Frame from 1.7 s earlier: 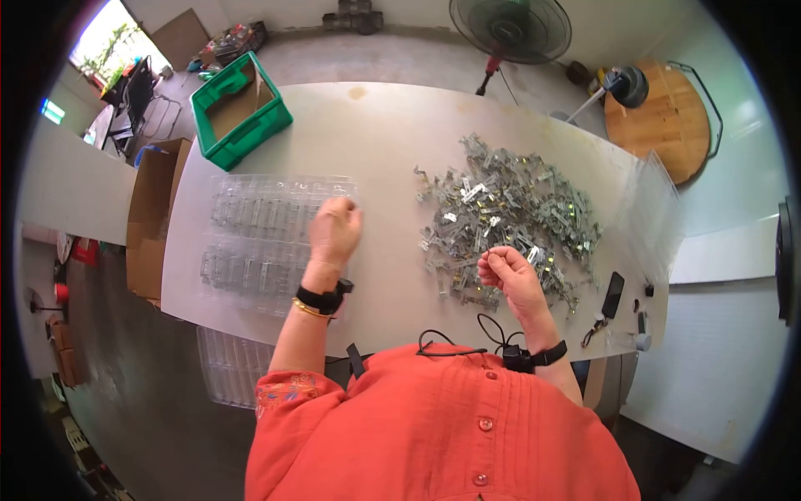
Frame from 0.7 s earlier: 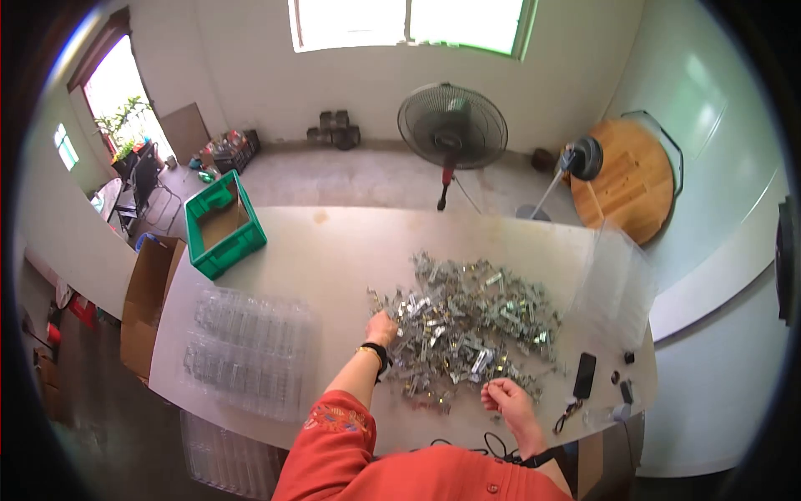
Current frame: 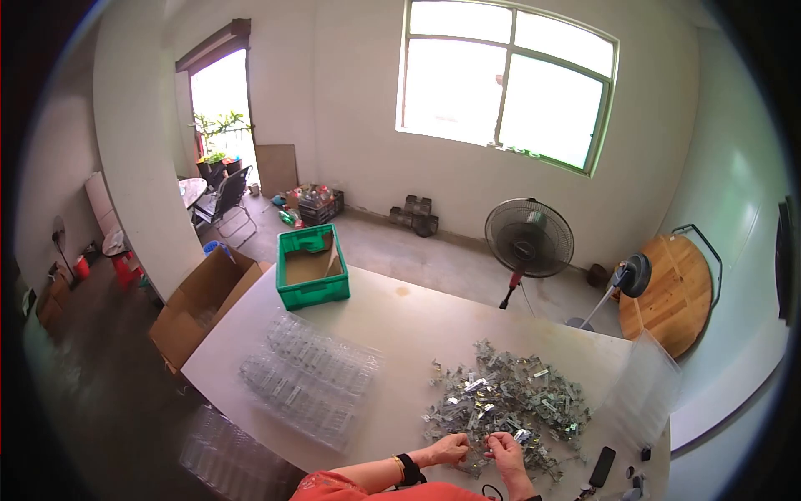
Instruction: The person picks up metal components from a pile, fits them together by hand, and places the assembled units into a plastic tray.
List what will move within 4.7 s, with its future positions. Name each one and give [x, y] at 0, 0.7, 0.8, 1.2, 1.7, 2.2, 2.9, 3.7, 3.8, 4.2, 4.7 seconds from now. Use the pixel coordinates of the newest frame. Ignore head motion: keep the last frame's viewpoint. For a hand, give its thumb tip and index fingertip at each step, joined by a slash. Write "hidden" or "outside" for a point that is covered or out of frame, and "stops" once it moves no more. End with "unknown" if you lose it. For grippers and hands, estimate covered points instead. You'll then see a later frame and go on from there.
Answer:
silver metal bracket: [468, 442] [448, 452] [449, 452] [449, 448] [460, 430] [443, 426] [454, 443] [446, 419] [446, 419] [447, 420] [451, 433]
left hand: [467, 449]/[467, 450] [449, 445]/[461, 447] [451, 442]/[461, 448] [455, 435]/[458, 438] [459, 432]/[461, 432] [444, 432]/[444, 426] [456, 446]/[457, 437] [445, 420]/[449, 422] [444, 421]/[447, 424] [445, 425]/[444, 425] [452, 435]/[451, 431]
right hand: [493, 437]/[490, 436] [469, 436]/[466, 435] [469, 437]/[465, 436] [482, 433]/[479, 434] [477, 434]/[476, 433] [466, 433]/[467, 433] [464, 438]/[462, 440] [473, 432]/[470, 432] [470, 432]/[467, 432] stops

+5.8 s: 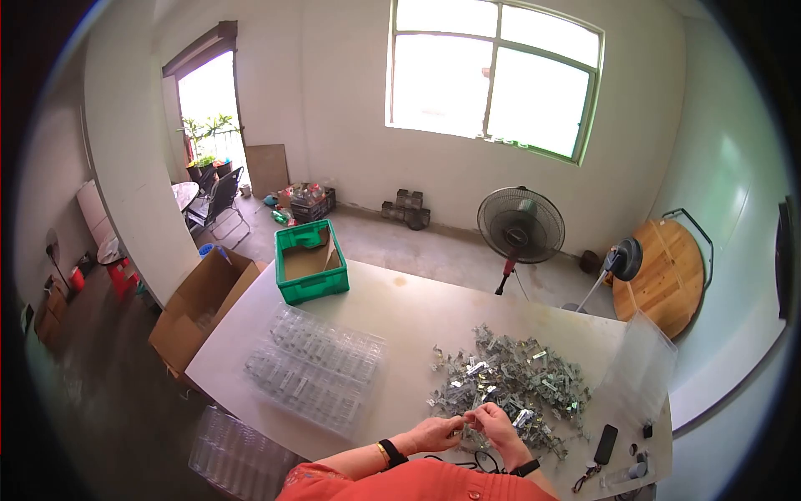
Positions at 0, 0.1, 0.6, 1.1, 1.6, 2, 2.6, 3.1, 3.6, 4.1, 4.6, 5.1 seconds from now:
silver metal bracket: [461, 422] [455, 419] [452, 415] [465, 400] [462, 404] [455, 402] [454, 398] [460, 411] [449, 401] [469, 408] [465, 408] [441, 414]
left hand: [460, 436]/[459, 429] [457, 428]/[455, 420] [456, 405]/[454, 416] [463, 402]/[470, 394] [464, 397]/[469, 399] [453, 399]/[458, 399] [451, 403]/[454, 397] [458, 420]/[456, 412] [451, 399]/[451, 400] [466, 405]/[465, 405] [462, 413]/[460, 410] [438, 415]/[437, 410]
right hand: [476, 409]/[473, 411] [476, 406]/[474, 408] [465, 412]/[464, 414] [493, 405]/[490, 409] [501, 402]/[498, 406] [474, 403]/[472, 404] [467, 402]/[467, 401] [463, 413]/[465, 414] [477, 407]/[475, 408] [485, 413]/[481, 411] [477, 412]/[473, 412] [450, 410]/[446, 416]

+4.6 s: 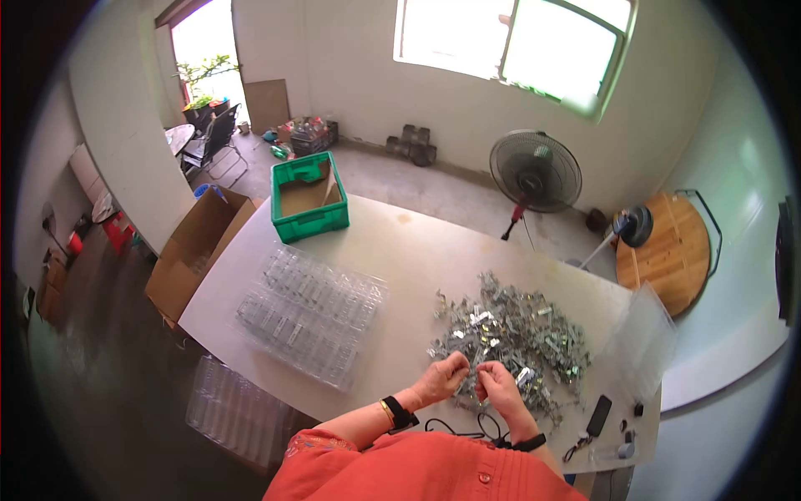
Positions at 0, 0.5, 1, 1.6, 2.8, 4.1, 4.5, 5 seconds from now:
silver metal bracket: [469, 366] [444, 371] [442, 371] [468, 380] [452, 363] [471, 375] [460, 375] [436, 365]
left hand: [466, 371]/[464, 368] [441, 372]/[440, 367] [435, 371]/[433, 365] [467, 385]/[461, 375] [448, 366]/[455, 359] [464, 382]/[470, 377] [451, 380]/[459, 378] [426, 366]/[437, 373]
right hand: [481, 371]/[477, 371] [454, 367]/[449, 372] [454, 361]/[450, 363] [476, 370]/[471, 372] [468, 365]/[465, 363] [491, 363]/[488, 366] [479, 356]/[474, 357] [451, 346]/[448, 348]

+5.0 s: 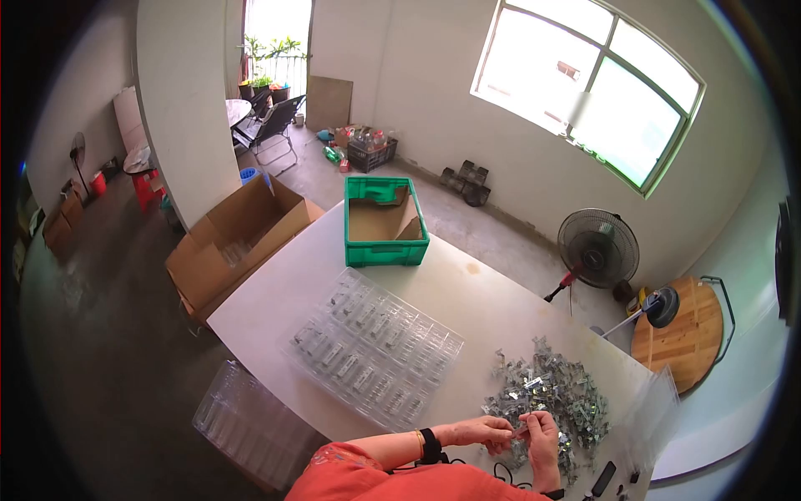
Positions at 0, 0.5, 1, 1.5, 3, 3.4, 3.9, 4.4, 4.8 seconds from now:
silver metal bracket: [516, 431] [497, 417] [487, 408] [495, 423] [541, 448] [530, 443] [524, 440] [535, 434] [540, 435]
thin metal pin: hidden hidden hidden [512, 399] [586, 421] [570, 422] [554, 418] stops
left hand: [510, 432]/[514, 437] [489, 419]/[489, 428] [481, 411]/[477, 419] [491, 422]/[486, 430] [540, 444]/[544, 436] [527, 435]/[531, 435] [520, 438]/[523, 435] [533, 434]/[529, 432] [536, 440]/[533, 433]
right hand: [532, 415]/[529, 417] [514, 404]/[511, 403] [504, 393]/[501, 393] [514, 403]/[511, 403] [586, 425]/[582, 426] [573, 425]/[569, 425] [557, 422]/[553, 423] stops

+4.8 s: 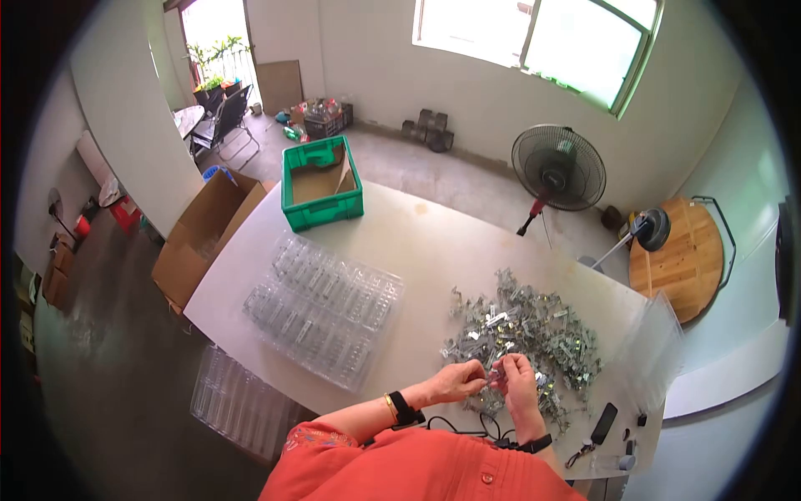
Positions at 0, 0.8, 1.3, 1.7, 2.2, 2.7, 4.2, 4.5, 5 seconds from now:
silver metal bracket: [491, 378] [459, 368] [456, 369] [465, 367] [474, 366] [467, 366] [488, 373] [490, 377] [477, 384]
thin metal pin: [497, 354] [488, 353] [486, 359] [484, 364] [497, 371] hidden [502, 378] hidden hidden
left hand: [485, 384]/[482, 377] [455, 366]/[450, 368] [457, 361]/[461, 364] [462, 363]/[471, 363] [471, 368]/[476, 365] [462, 368]/[467, 363] [480, 372]/[486, 372] [482, 380]/[486, 375] [467, 387]/[473, 380]
right hand: [509, 357]/[504, 358] [491, 357]/[489, 357] [454, 386]/[453, 382] [493, 369]/[491, 370] [502, 376]/[502, 376] [488, 375]/[489, 375] [509, 381]/[507, 381] [503, 382]/[499, 381] [487, 378]/[482, 381]

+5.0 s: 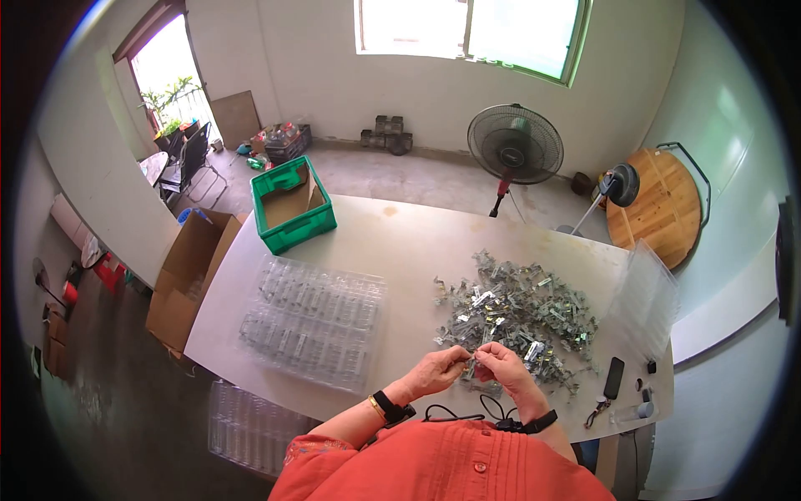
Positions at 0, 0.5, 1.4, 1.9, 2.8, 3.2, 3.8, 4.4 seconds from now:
silver metal bracket: [472, 359] [466, 346] [490, 360] [335, 302] [317, 340] [321, 341] hidden hidden
thin metal pin: hidden hidden [501, 339] [477, 340] [457, 343] [465, 344] [519, 339] [511, 353]
left hand: [463, 364]/[467, 356] [455, 357]/[456, 344] [488, 368]/[486, 360] [335, 306]/[332, 302] [319, 344]/[313, 340] [321, 346]/[315, 341] [436, 342]/[432, 341] [454, 381]/[453, 374]
right hand: [480, 352]/[476, 356] [481, 343]/[476, 343] [503, 342]/[500, 341] [481, 343]/[476, 344] [460, 346]/[456, 347] [468, 346]/[465, 347] [523, 341]/[518, 342] [513, 353]/[510, 357]

